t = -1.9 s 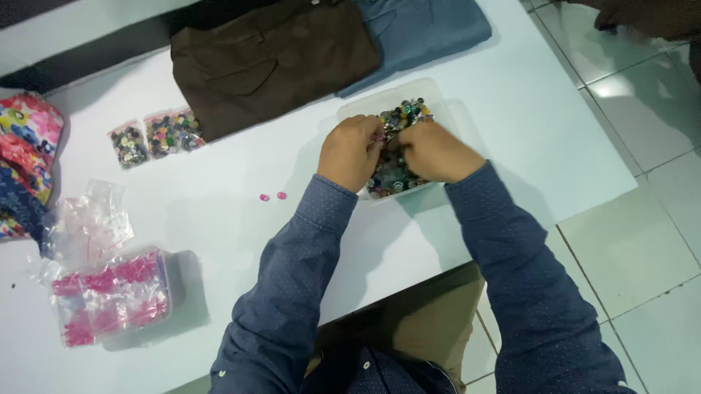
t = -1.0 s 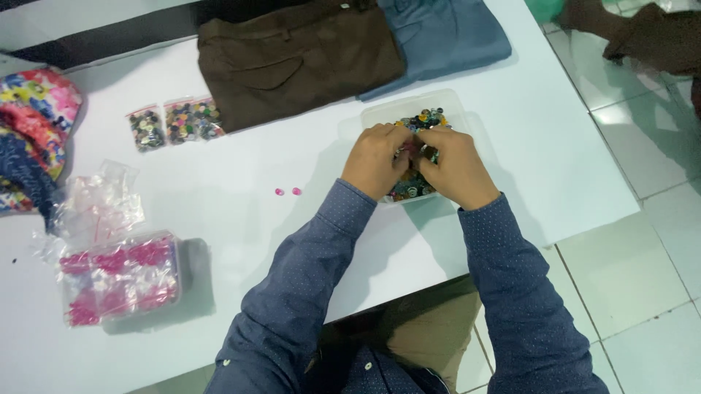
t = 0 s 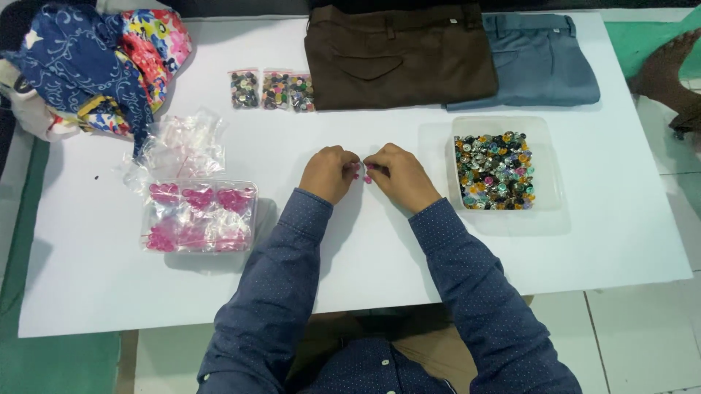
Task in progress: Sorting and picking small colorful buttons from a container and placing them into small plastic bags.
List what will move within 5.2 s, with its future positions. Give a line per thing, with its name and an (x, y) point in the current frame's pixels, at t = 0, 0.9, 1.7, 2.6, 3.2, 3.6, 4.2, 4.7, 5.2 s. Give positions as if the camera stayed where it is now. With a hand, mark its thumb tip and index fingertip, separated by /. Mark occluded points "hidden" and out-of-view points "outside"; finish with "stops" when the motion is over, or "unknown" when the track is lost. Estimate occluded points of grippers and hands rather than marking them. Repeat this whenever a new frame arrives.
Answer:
left hand: (348, 171)/(356, 161) (447, 163)/(459, 154) (473, 177)/(474, 175) (524, 165)/(535, 153) (471, 177)/(479, 168) (474, 174)/(487, 165) (468, 168)/(479, 159) (485, 162)/(494, 159) (435, 155)/(447, 148)
right hand: (372, 174)/(365, 162) (499, 170)/(488, 161) (537, 181)/(525, 177) (534, 167)/(532, 156) (529, 167)/(515, 159) (520, 185)/(508, 180) (519, 172)/(509, 167) (521, 169)/(511, 157) (475, 164)/(470, 157)

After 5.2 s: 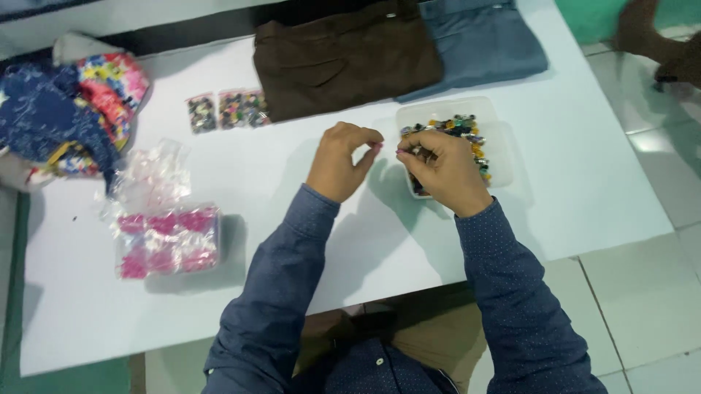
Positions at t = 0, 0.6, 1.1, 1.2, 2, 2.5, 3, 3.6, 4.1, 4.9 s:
pink button: (379, 144) (313, 162) (313, 162) (313, 166) (318, 165) stops
pink button: (399, 151) (321, 163) (318, 164) (320, 168) (326, 167) stops
left hand: (374, 150)/(383, 143) (305, 167)/(311, 157) (306, 170)/(313, 159) (307, 170)/(312, 156) (367, 163)/(375, 150) (430, 154)/(434, 150) (420, 158)/(419, 158) (428, 143)/(444, 138) (447, 142)/(453, 135) (420, 164)/(432, 149)
right hand: (403, 154)/(398, 147) (320, 165)/(317, 161) (318, 161)/(316, 158) (322, 163)/(319, 158) (388, 170)/(378, 158) (479, 155)/(469, 149) (464, 158)/(454, 157) (471, 147)/(468, 130) (466, 140)/(459, 123) (487, 139)/(474, 137)

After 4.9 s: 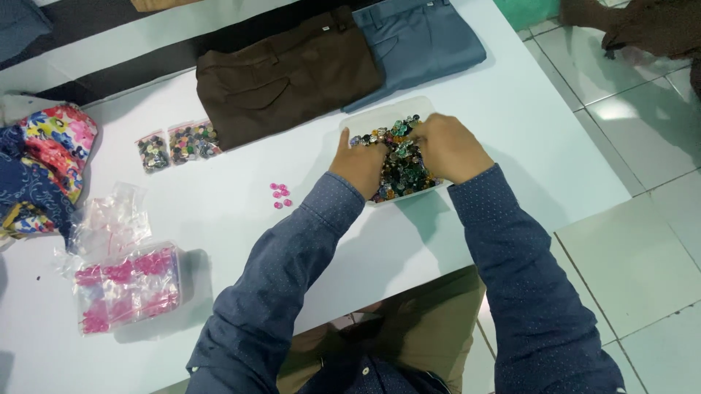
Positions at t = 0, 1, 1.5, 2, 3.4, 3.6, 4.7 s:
left hand: (368, 171)/(379, 155) (370, 143)/(378, 136) (373, 145)/(380, 138) (374, 144)/(374, 147) (390, 175)/(395, 163) (379, 161)/(384, 154) (350, 139)/(358, 137)
right hand: (424, 138)/(414, 137) (402, 130)/(400, 128) (413, 138)/(404, 135) (410, 141)/(396, 137) (416, 125)/(406, 119) (415, 152)/(408, 152) (399, 146)/(381, 133)

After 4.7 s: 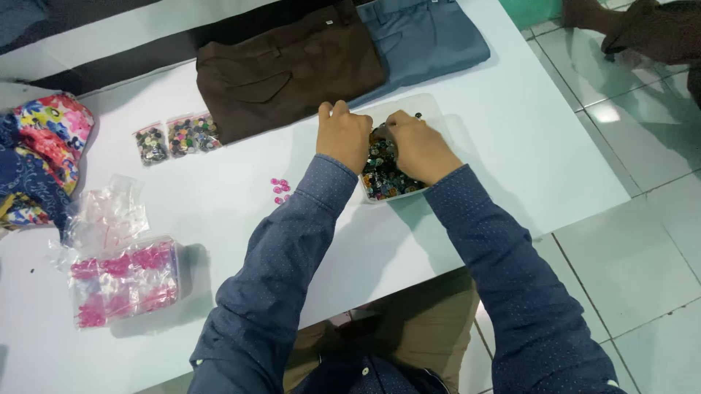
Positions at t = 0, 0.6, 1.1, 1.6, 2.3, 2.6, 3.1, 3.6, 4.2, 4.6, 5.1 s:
pink button: hidden hidden hidden hidden hidden hidden hidden (338, 169) (281, 210) stops
left hand: (355, 136)/(362, 133) (352, 137)/(359, 134) (370, 151)/(372, 153) (387, 169)/(384, 166) (376, 150)/(377, 155) (374, 151)/(379, 145) (385, 140)/(387, 133) (334, 185)/(334, 168) (277, 218)/(274, 208) (279, 221)/(269, 210) (274, 226)/(269, 209)
right hand: (405, 143)/(386, 130) (384, 157)/(384, 147) (416, 150)/(409, 143) (441, 130)/(434, 126) (444, 127)/(431, 128) (410, 135)/(405, 136) (411, 136)/(401, 127) (343, 172)/(337, 163) (284, 215)/(282, 207) (281, 220)/(278, 208) (287, 215)/(277, 204)

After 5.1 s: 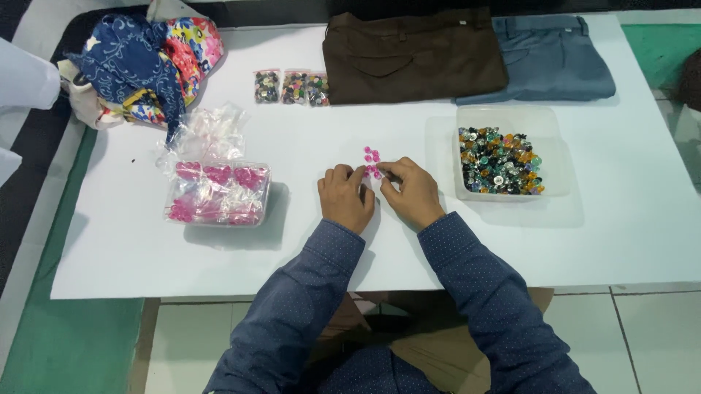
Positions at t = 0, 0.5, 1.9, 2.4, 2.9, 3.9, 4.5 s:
small clear zip bag: hidden hidden (231, 125) (252, 91) (329, 124) (278, 223) (299, 194)
small bag of pink buttons: hidden hidden hidden hidden (219, 251) (157, 251) hidden
left hand: (364, 188)/(363, 172) (368, 190)/(363, 176) (220, 133)/(224, 125) (238, 105)/(238, 101) (274, 120)/(274, 106) (156, 247)/(166, 224) (249, 213)/(230, 181)
right hand: (384, 179)/(377, 167) (381, 179)/(380, 161) (242, 111)/(238, 105) (270, 83)/(261, 79) (357, 112)/(351, 108) (275, 205)/(269, 203) (305, 174)/(300, 172)

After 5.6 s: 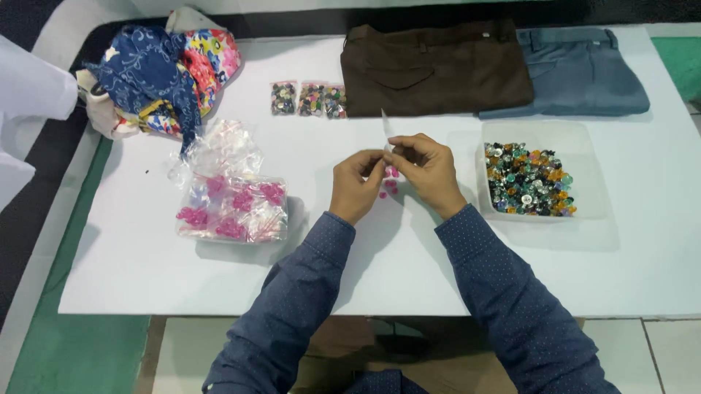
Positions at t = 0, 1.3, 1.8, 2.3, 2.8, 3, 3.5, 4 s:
small clear zip bag: (388, 134) (363, 152) (388, 160) (375, 151) stops
left hand: (383, 163)/(388, 155) (364, 164)/(360, 147) (389, 181)/(384, 138) (381, 164)/(369, 134) (380, 163)/(369, 133) (380, 164)/(369, 135) (379, 165)/(369, 136) (388, 166)/(374, 136)
right hand: (384, 157)/(388, 141) (386, 171)/(372, 152) (397, 167)/(388, 163) (388, 167)/(390, 152) (387, 173)/(385, 166) (387, 172)/(385, 165) (396, 151)/(398, 143) (384, 146)/(382, 134)

